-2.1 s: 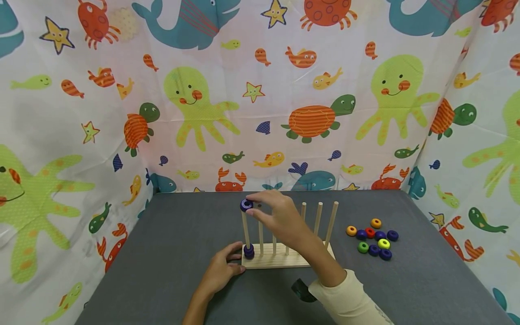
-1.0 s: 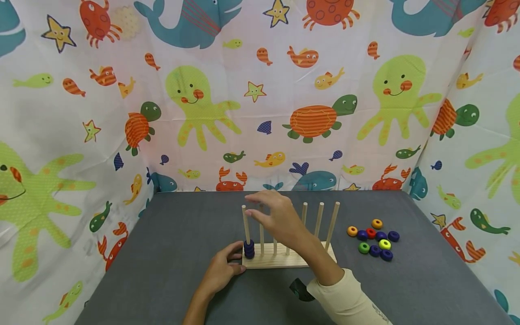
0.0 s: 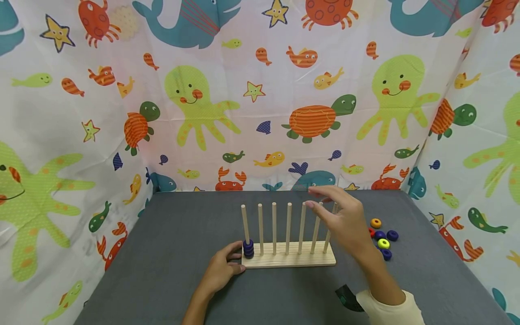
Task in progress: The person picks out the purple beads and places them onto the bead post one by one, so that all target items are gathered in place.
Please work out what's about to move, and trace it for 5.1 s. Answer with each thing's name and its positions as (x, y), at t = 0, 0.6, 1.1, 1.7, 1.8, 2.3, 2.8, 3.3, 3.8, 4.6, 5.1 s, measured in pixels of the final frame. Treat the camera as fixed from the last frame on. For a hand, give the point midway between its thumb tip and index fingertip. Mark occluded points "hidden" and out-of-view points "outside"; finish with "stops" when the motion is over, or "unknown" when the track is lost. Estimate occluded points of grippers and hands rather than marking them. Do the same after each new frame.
purple bead: (387, 255) (387, 255) (387, 255) (387, 255) (387, 255) (387, 255) (386, 253) (386, 253) (384, 237) (364, 207) (345, 198)
right hand: (311, 198) (356, 204) (377, 218) (384, 234) (385, 237) (383, 247) (383, 251) (384, 250) (381, 236) (362, 207) (345, 198)

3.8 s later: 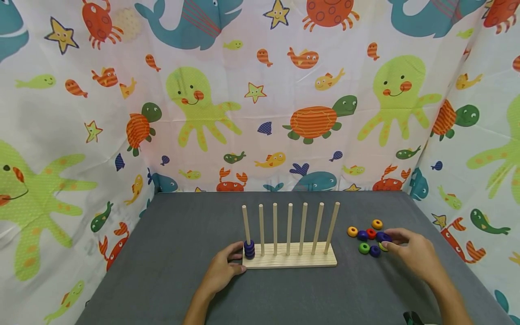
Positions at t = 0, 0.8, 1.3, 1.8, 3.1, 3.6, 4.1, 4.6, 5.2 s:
purple bead: (385, 238) (365, 208) (346, 199) (325, 197) (272, 201) (255, 203) (247, 205) (244, 208) (249, 240)
right hand: (382, 237) (363, 208) (346, 198) (327, 198) (274, 203) (259, 204) (249, 205) (248, 206) (255, 204)

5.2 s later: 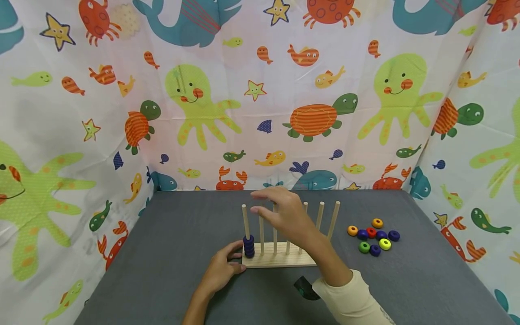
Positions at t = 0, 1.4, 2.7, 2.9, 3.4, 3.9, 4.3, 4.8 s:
right hand: (255, 204) (361, 197) (390, 222) (392, 225) (392, 230) (393, 233) (393, 234) (392, 228)

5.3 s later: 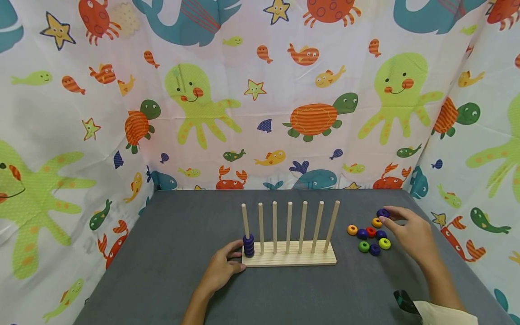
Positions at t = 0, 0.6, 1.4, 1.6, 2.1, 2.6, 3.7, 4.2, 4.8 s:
purple bead: (383, 214) (363, 200) (329, 191) (322, 190) (300, 193) (276, 198) (248, 204) (244, 204) (248, 234)
right hand: (381, 212) (362, 200) (330, 193) (324, 192) (302, 195) (279, 199) (251, 205) stops

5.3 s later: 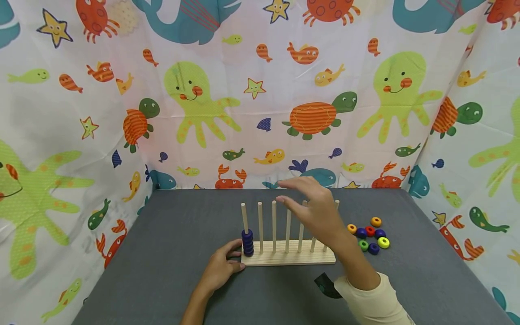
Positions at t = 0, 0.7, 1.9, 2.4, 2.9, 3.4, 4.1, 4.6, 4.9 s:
purple bead: (380, 234) (380, 234) (380, 234) (380, 234) (380, 234) (380, 231) (381, 230) (381, 221) (379, 215)
right hand: (281, 192) (336, 188) (379, 207) (380, 219) (378, 225) (377, 227) (378, 228) (377, 220) (374, 214)

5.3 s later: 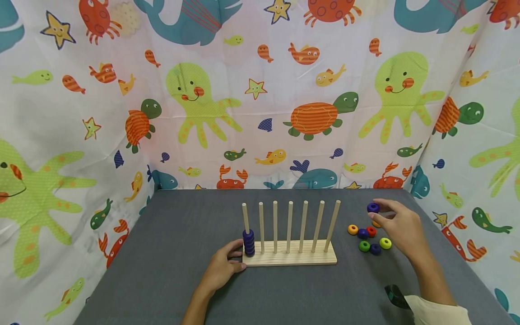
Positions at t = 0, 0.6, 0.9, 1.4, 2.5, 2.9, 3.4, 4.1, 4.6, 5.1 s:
purple bead: (373, 208) (357, 194) (347, 191) (328, 189) (281, 197) (269, 199) (253, 202) (246, 202) (244, 204) (248, 228)
right hand: (370, 207) (355, 195) (346, 191) (329, 191) (283, 200) (270, 201) (257, 203) (248, 203) (247, 205) (256, 204)

